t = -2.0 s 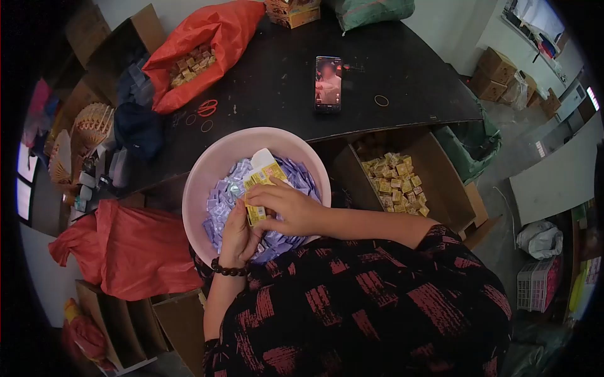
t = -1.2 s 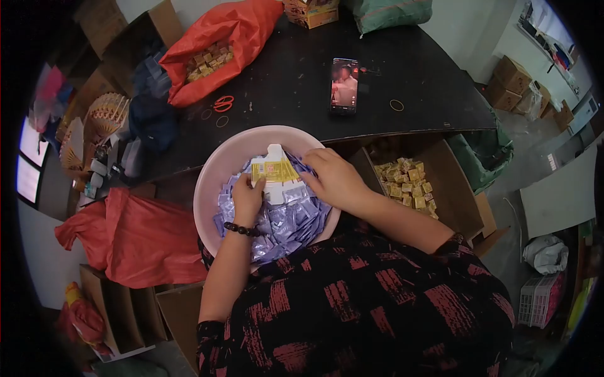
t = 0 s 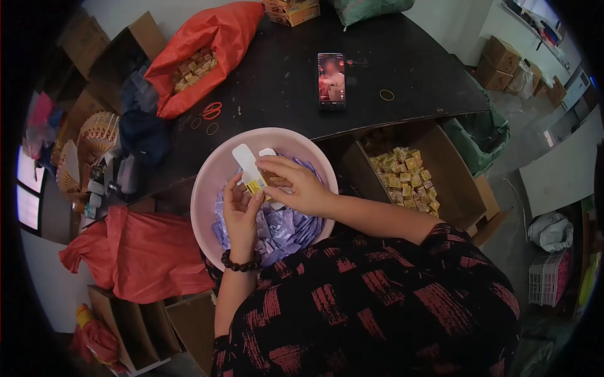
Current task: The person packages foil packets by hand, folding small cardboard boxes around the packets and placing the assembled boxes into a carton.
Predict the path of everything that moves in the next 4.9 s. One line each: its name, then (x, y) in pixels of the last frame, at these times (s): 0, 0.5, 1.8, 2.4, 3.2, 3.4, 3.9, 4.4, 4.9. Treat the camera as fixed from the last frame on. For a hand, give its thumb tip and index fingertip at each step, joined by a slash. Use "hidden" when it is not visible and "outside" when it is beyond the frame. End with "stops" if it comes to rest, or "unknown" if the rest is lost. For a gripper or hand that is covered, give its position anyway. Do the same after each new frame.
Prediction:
small yellow cardboard box: (256, 186) (267, 206) (267, 202) (228, 195) (251, 196) (249, 194) (252, 197) (257, 199) (267, 214)
left hand: (260, 193)/(243, 174) (266, 208)/(258, 196) (259, 201)/(258, 186) (221, 195)/(224, 186) (249, 199)/(248, 185) (245, 199)/(244, 184) (252, 203)/(249, 186) (258, 204)/(253, 190) (247, 198)/(265, 187)
right hand: (269, 190)/(259, 163) (270, 195)/(264, 189) (271, 190)/(269, 186) (295, 224)/(292, 219) (282, 194)/(281, 187) (281, 187)/(277, 182) (281, 191)/(274, 186) (283, 193)/(269, 189) (271, 213)/(264, 206)

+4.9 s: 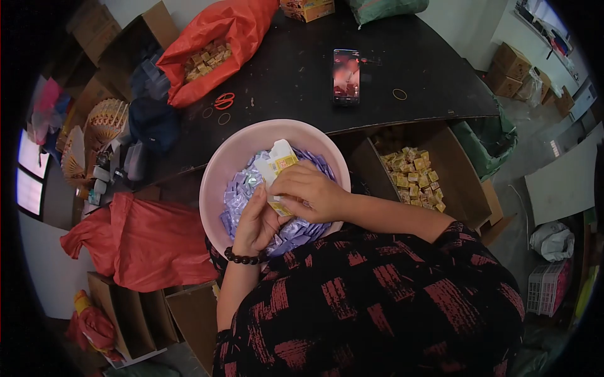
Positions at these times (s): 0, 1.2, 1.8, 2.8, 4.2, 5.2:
small yellow cardboard box: (279, 205) (282, 200) (316, 179) hidden hidden hidden
small yellow cardboard box: hidden (280, 165) (284, 167) (269, 167) (281, 185) (271, 170)
left hand: (259, 187)/(278, 177) (272, 191)/(277, 172) (277, 177)/(291, 182) (265, 172)/(259, 157) (279, 191)/(269, 171) (268, 175)/(268, 161)
right hand: (284, 203)/(277, 195) (281, 191)/(276, 182) (314, 194)/(314, 161) (274, 176)/(270, 162) (284, 181)/(282, 176) (314, 198)/(308, 191)

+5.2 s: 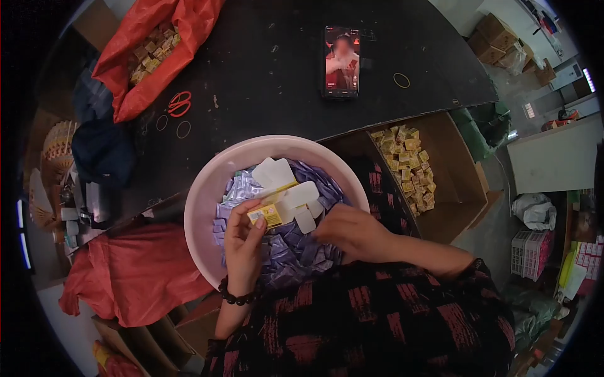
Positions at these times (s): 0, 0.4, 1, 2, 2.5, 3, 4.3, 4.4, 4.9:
small yellow cardboard box: (266, 216) (309, 223) (300, 265) (303, 254) (397, 164) hidden hidden hidden hidden
small yellow cardboard box: hidden hidden hidden (287, 210) (286, 203) (280, 194) (302, 234) (308, 235) (313, 239)
left hand: (262, 222)/(257, 201) (303, 226)/(297, 207) (277, 251)/(287, 233) (301, 257)/(299, 220) (282, 209)/(260, 199) (285, 204)/(269, 194) (300, 237)/(288, 216) (306, 240)/(297, 219) (307, 236)/(287, 216)
right hand: (327, 245)/(320, 240) (348, 209)/(345, 205) (309, 261)/(300, 259) (316, 254)/(305, 245) (392, 173)/(407, 145) (356, 182)/(352, 156) (315, 239)/(296, 212) (317, 237)/(302, 220) (312, 224)/(308, 216)

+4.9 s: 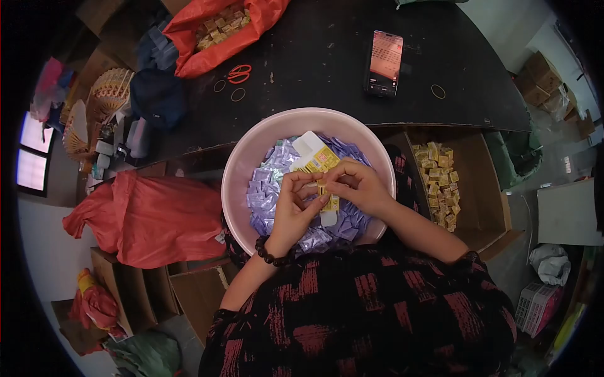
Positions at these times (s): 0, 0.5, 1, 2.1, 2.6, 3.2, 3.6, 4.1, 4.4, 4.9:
small yellow cardboard box: (328, 198) (327, 204) (294, 180) (321, 199) (322, 206) (326, 194) (332, 207) hidden hidden hidden
small yellow cardboard box: hidden hidden hidden hidden hidden hidden (324, 162) (324, 162) (321, 159) (300, 169)
left hand: (324, 199)/(311, 175) (322, 199)/(320, 182) (289, 178)/(286, 160) (307, 185)/(319, 173) (314, 191)/(328, 177) (318, 191)/(326, 171) (323, 192)/(335, 188) (291, 177)/(290, 167) (288, 177)/(285, 168) (289, 182)/(292, 165)
right hand: (331, 188)/(330, 179) (332, 197)/(329, 191) (363, 200)/(354, 187) (338, 201)/(327, 191) (326, 205)/(328, 198) (334, 190)/(328, 181) (329, 220)/(327, 190) (339, 177)/(347, 155) (321, 166)/(333, 150) (304, 182)/(309, 156)

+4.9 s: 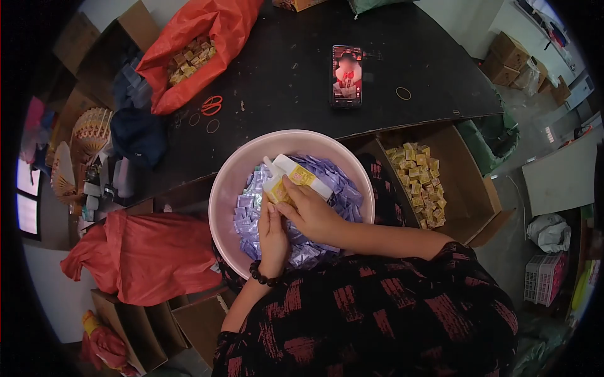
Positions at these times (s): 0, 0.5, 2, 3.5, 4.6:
small yellow cardboard box: (277, 190) (288, 200) (312, 220) (277, 198) (302, 231)
left hand: (270, 204)/(271, 187) (287, 208)/(276, 186) (309, 221)/(305, 199) (274, 201)/(273, 187) (292, 210)/(309, 199)
right hand: (283, 202)/(285, 177) (296, 205)/(286, 179) (316, 214)/(310, 207) (329, 212)/(331, 208) (313, 219)/(310, 208)

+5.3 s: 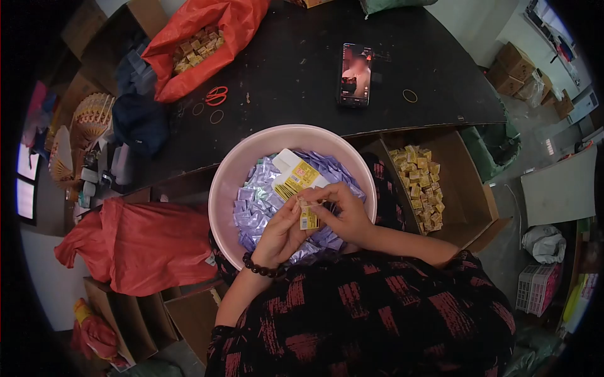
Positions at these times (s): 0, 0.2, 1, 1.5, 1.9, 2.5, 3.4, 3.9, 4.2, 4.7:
small yellow cardboard box: (303, 175) (303, 175) (303, 175) (303, 175) (300, 176) (299, 180) (282, 188) (288, 198) (299, 209) (303, 207)
left hand: (297, 205)/(312, 191) (300, 207)/(313, 193) (301, 205)/(321, 200) (280, 194)/(286, 187) (277, 194)/(279, 187) (287, 198)/(285, 190) (279, 200)/(270, 179) (286, 204)/(277, 182) (292, 208)/(289, 191) (299, 209)/(284, 184)
right hand: (314, 209)/(314, 198) (312, 212)/(308, 200) (316, 236)/(312, 206) (348, 188)/(353, 161) (303, 187)/(314, 165) (297, 184)/(307, 163) (285, 200)/(282, 178) (295, 204)/(286, 178) (298, 201)/(298, 193) (298, 195)/(299, 189)

